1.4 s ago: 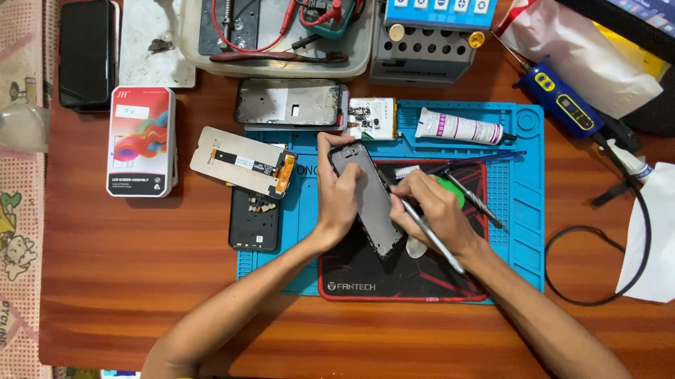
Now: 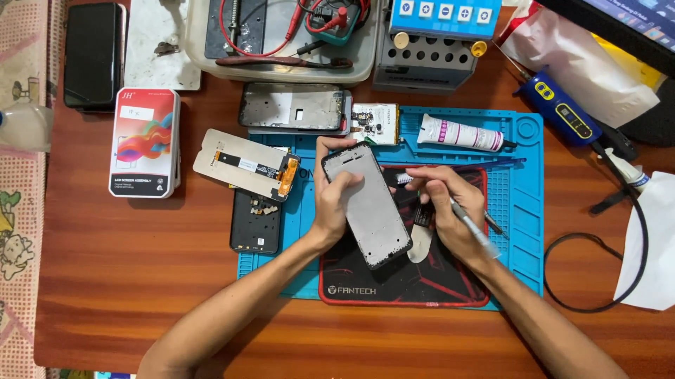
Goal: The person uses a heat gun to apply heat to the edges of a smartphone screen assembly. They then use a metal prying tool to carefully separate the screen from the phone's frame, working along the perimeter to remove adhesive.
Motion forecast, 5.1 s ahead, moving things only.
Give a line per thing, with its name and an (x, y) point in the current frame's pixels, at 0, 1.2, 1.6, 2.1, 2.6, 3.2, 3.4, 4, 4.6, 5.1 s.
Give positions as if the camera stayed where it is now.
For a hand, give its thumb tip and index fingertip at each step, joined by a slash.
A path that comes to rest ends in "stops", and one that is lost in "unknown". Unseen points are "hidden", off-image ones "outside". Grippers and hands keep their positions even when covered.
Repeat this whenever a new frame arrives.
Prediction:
silver metal prying knife: (469, 223) (467, 210) (455, 221) (446, 237) (438, 232) (436, 243) (432, 243) (431, 232) (429, 231) (430, 225)
left hand: (362, 181)/(356, 146) (362, 176)/(354, 142) (349, 172)/(342, 140) (344, 175)/(340, 143) (347, 175)/(345, 145) (353, 176)/(350, 145) (353, 177)/(350, 146) (356, 177)/(354, 150) (361, 180)/(363, 149) (366, 185)/(368, 156)
right hand: (432, 176)/(411, 174) (442, 183)/(431, 184) (413, 198)/(417, 185) (404, 208)/(409, 205) (402, 206)/(407, 203) (400, 214)/(406, 212) (400, 213)/(404, 213) (397, 200)/(400, 199) (396, 198)/(400, 197) (395, 194)/(401, 191)

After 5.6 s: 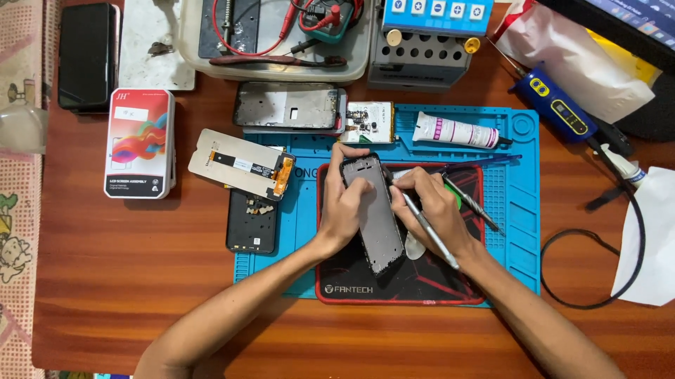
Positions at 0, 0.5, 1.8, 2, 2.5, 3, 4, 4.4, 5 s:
silver metal prying knife: (423, 221) (423, 223) (426, 236) (426, 237) (424, 230) (425, 231) (427, 243) (440, 231) (446, 231)
right hand: (392, 190)/(397, 189) (393, 191)/(400, 191) (394, 200)/(400, 202) (393, 201)/(401, 201) (394, 198)/(398, 199) (393, 200)/(398, 198) (395, 205)/(400, 206) (405, 193)/(410, 192) (399, 201)/(408, 193)

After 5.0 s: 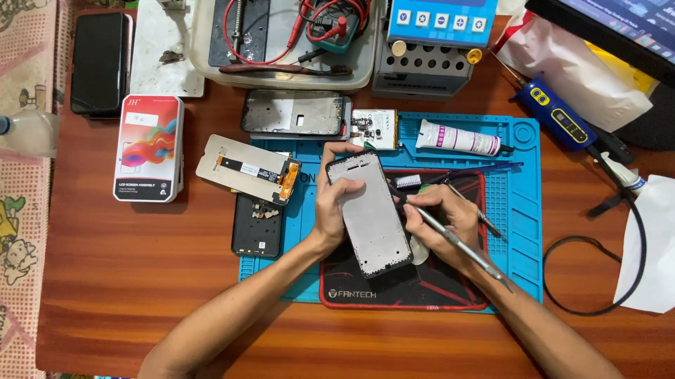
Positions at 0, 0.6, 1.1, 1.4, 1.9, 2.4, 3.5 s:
silver metal prying knife: (449, 237) (437, 234) (434, 240) (427, 240) (429, 239) (422, 227) (433, 248)
left hand: (363, 186)/(364, 151) (358, 184)/(357, 151) (358, 184)/(356, 155) (363, 190)/(363, 162) (365, 191)/(362, 164) stops
right hand: (404, 206)/(412, 199) (400, 201)/(402, 195) (399, 207)/(405, 206) (396, 208)/(401, 207) (397, 205)/(403, 206) (393, 197)/(397, 196) (401, 212)/(413, 219)

